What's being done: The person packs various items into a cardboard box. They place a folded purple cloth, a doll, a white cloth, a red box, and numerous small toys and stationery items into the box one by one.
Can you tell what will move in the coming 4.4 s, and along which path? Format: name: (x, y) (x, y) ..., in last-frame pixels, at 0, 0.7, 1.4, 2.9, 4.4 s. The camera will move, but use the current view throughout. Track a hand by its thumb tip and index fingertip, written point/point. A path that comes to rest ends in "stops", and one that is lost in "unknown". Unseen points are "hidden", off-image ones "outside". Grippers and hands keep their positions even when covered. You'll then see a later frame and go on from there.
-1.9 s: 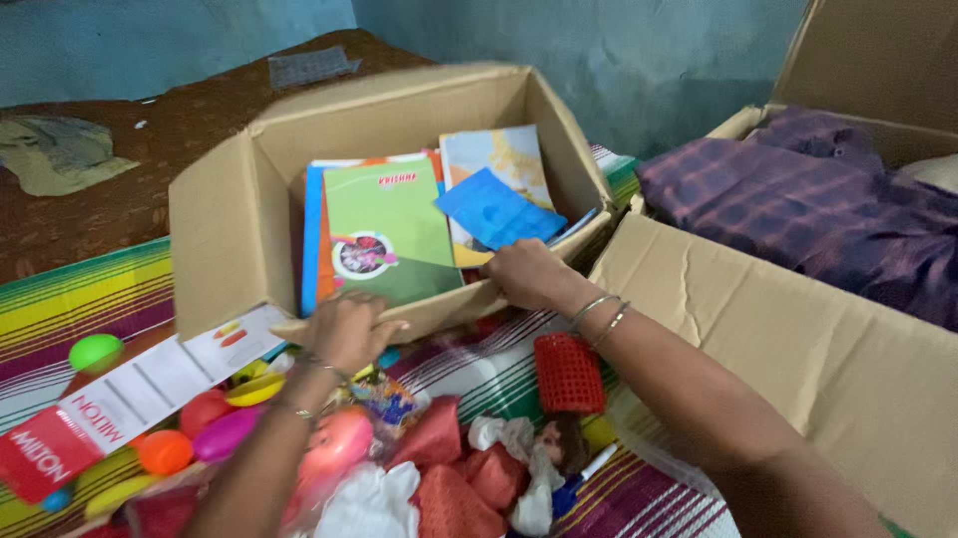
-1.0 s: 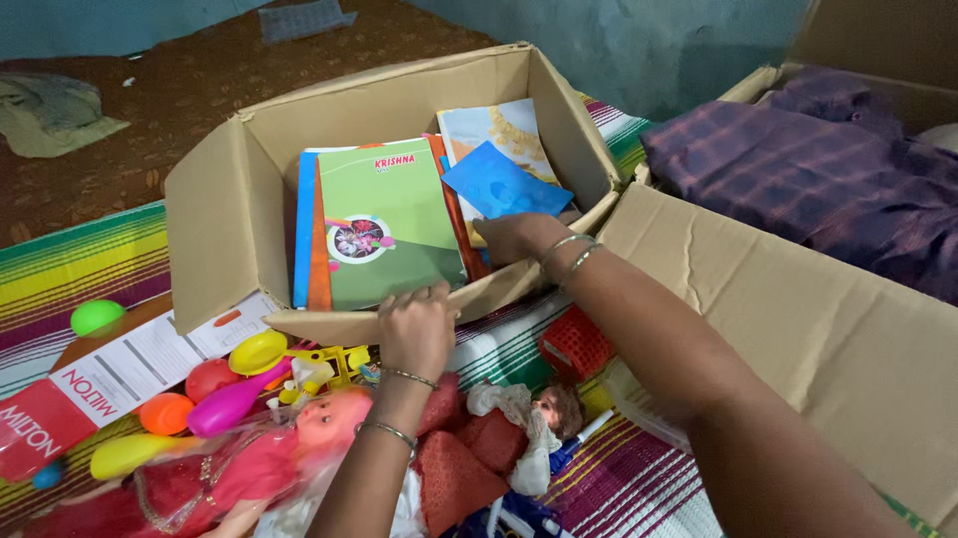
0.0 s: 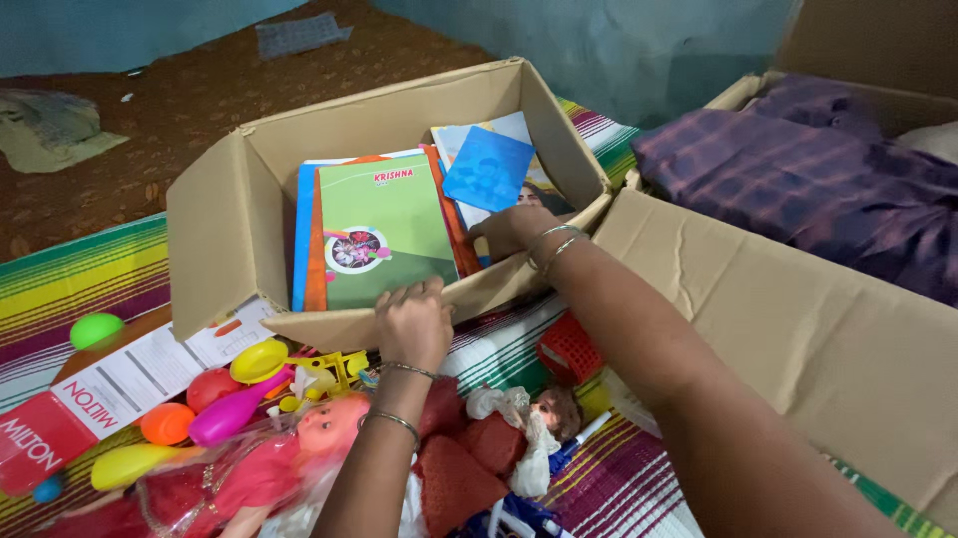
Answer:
cardboard box of books: (397, 209) (394, 209) (422, 213) stops
cardboard box of clothes: (808, 276) (808, 276) (808, 276) (801, 292) (770, 253)
purple plaid shirt: (801, 179) (801, 179) (792, 178) (786, 219) (763, 211)
left hand: (447, 309)/(437, 294) (434, 285)/(424, 262) (532, 255)/(486, 243) (810, 289)/(777, 280) (831, 362)/(759, 259)
right hand: (500, 268)/(467, 241) (466, 231)/(479, 229) (786, 284)/(780, 221) (732, 207)/(739, 162) (889, 194)/(909, 200)

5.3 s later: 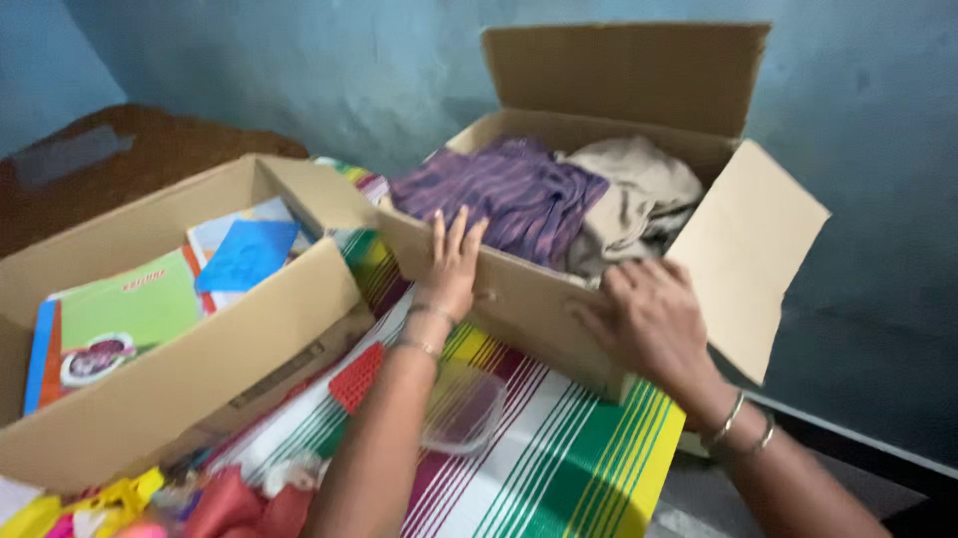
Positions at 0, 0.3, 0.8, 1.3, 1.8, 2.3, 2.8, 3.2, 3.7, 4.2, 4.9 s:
cardboard box of books: (172, 321) (172, 321) (128, 302) (178, 301) (175, 297) (171, 313) (164, 316) (173, 342) stops
cardboard box of clothes: (576, 239) (570, 222) (493, 262) stops
deep clear plastic container: hidden hidden hidden hidden hidden hidden hidden hidden outside outside (228, 507)
doll in red and white gown: (239, 505) (239, 505) (239, 505) (239, 505) (239, 505) (239, 505) outside outside outside outside outside
left hand: (486, 293)/(483, 218) (400, 319)/(387, 246) (139, 389)/(82, 358) (108, 344)/(89, 319) (173, 359)/(103, 300) (168, 373)/(99, 312) (138, 366)/(98, 312) (188, 461)/(136, 407) outside/(185, 536) outside outside
right hand: (574, 311)/(611, 293) (551, 306)/(585, 269) (297, 301)/(270, 246) (305, 250)/(297, 214) (277, 372)/(298, 330) (190, 499)/(202, 449) outside outside (317, 476)/(331, 435) outside outside

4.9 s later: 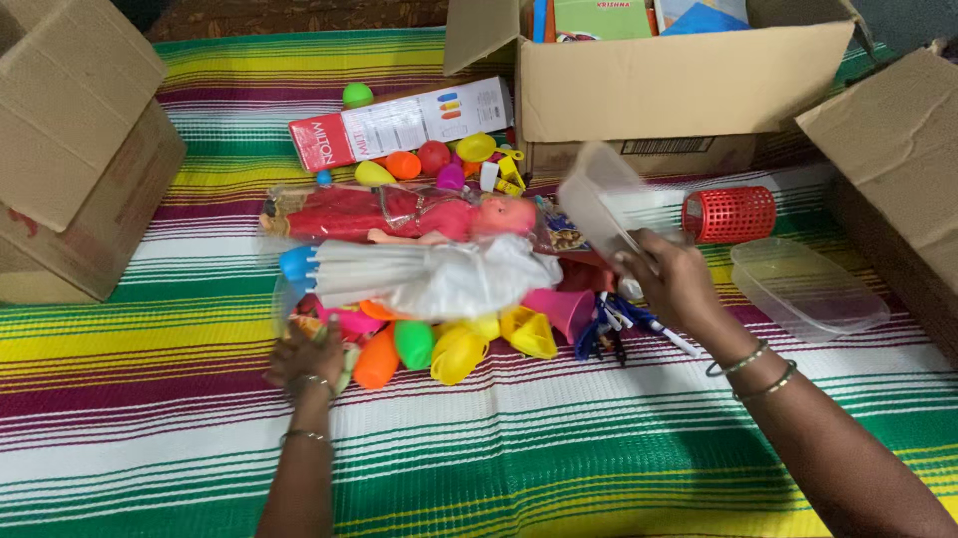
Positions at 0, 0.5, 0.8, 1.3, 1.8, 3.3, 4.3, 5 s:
cardboard box with red-marked flap: (67, 157) (67, 157) (67, 157) (67, 157) (67, 157) (67, 157) outside outside
deep clear plastic container: (611, 209) (668, 243) stops
fruit-printed card: (317, 351) (361, 355) (243, 262) (587, 221) (620, 29) (566, 40) stops
left hand: (338, 320)/(286, 319) (334, 335)/(317, 331) (258, 303)/(246, 298) (525, 260)/(532, 224) (530, 269)/(499, 228) (508, 284)/(502, 240) (22, 163)/outside (210, 251)/(215, 256)
right hand: (621, 262)/(622, 254) (594, 289)/(590, 265) (580, 285)/(576, 251) (662, 241)/(644, 210) (686, 47)/(670, 9) (504, 282)/(498, 253) (283, 247)/(247, 215) (361, 205)/(319, 164)

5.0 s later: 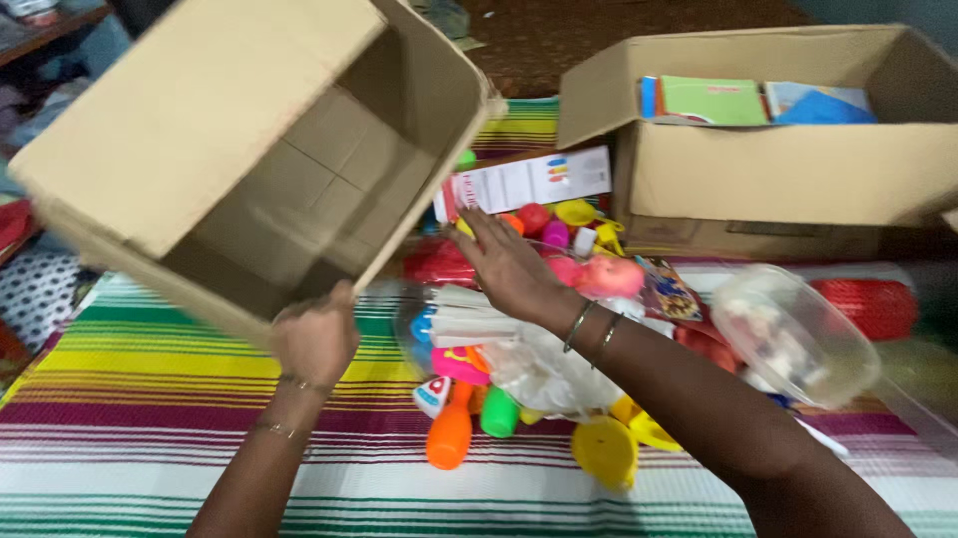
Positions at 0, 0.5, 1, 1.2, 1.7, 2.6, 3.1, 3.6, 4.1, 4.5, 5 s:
cardboard box with red-marked flap: (262, 172) (402, 154) (538, 156) (527, 147) (685, 10) outside (825, 26) (819, 10) (810, 7) outside (821, 3)
left hand: (338, 297)/(340, 302) (397, 301)/(370, 308) (483, 357)/(496, 337) (465, 355)/(475, 342) (545, 202)/(566, 198) (680, 157)/(716, 138) (687, 175)/(710, 155) (696, 117)/(703, 116) (697, 139)/(697, 133) (716, 120)/(727, 91) (730, 150)/(741, 90)
right hand: (483, 265)/(452, 224) (615, 310)/(612, 253) (727, 324)/(748, 255) (757, 261)/(758, 249) (936, 156)/outside (950, 26)/outside unknown

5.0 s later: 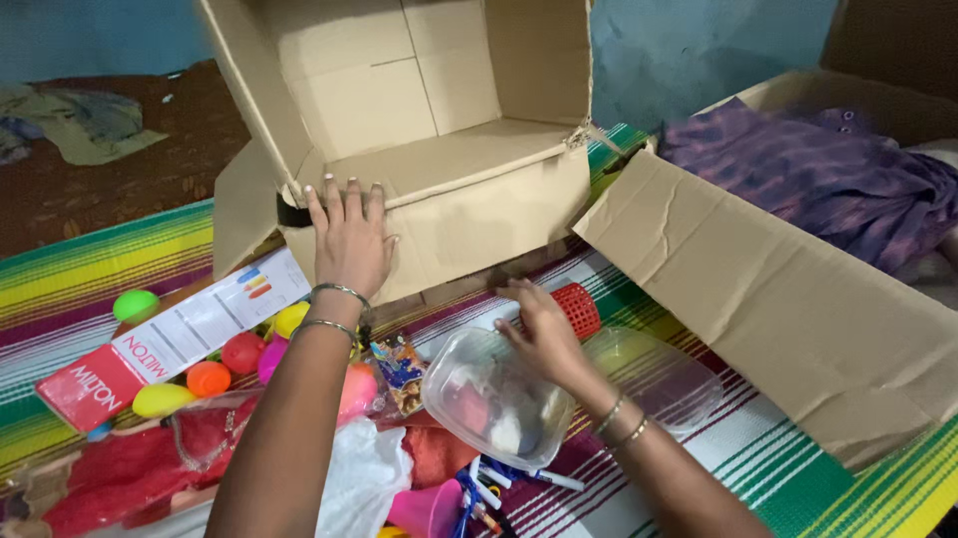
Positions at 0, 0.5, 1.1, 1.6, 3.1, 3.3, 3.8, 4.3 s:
cardboard box with red-marked flap: (412, 90) (431, 123) stops
deep clear plastic container: (494, 398) (524, 386) (638, 395) stops
doll in red and white gown: (367, 471) (367, 471) (280, 515) (286, 513) (293, 434) (295, 401) (344, 273) (479, 256)
left hand: (395, 237)/(375, 183) (413, 420)/(371, 379) (404, 452)/(377, 408) (378, 437)/(373, 414) (377, 418)/(351, 420) (409, 390)/(358, 363) (450, 289)/(372, 261) (488, 293)/(448, 253)
right hand: (498, 324)/(502, 289) (557, 359)/(539, 333) (515, 420)/(503, 385) (477, 437)/(493, 364) (463, 422)/(495, 364) (461, 419)/(498, 369) (497, 439)/(494, 384) (499, 402)/(499, 399)

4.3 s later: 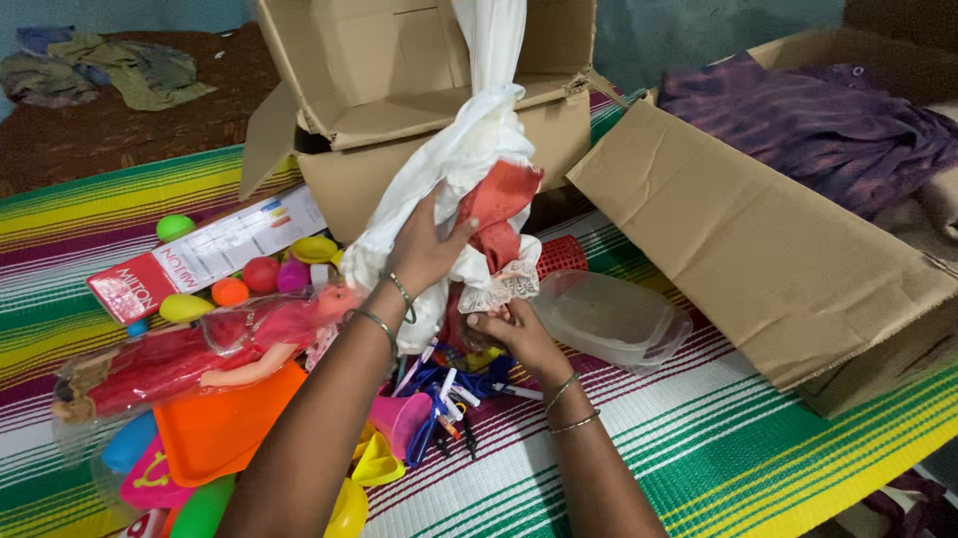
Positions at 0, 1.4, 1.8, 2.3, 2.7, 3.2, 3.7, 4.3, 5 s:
cardboard box with red-marked flap: (427, 60) outside outside outside outside outside outside (385, 59) (414, 76)
doll in red and white gown: (464, 187) (427, 103) (441, 156) (410, 94) (321, 10) outside (527, 28) (503, 95) (503, 95)
plastic-wrapped doll in red dress: (210, 350) (210, 350) (210, 350) (210, 350) (210, 350) (210, 350) (210, 350) (210, 350) (200, 383)
left hand: (470, 223)/(437, 185) (359, 182)/(354, 141) (373, 211)/(374, 169) (354, 88)/(336, 69) outside (330, 71)/(298, 44) (396, 174)/(390, 135) (367, 224)/(357, 173) (322, 357)/(303, 309)
right hand: (473, 324)/(476, 324) (335, 155)/(305, 115) (340, 216)/(290, 154) (426, 165)/(436, 55) (436, 126)/(481, 9) (631, 2)/outside (531, 16)/outside (435, 196)/(429, 160) (432, 347)/(423, 316)

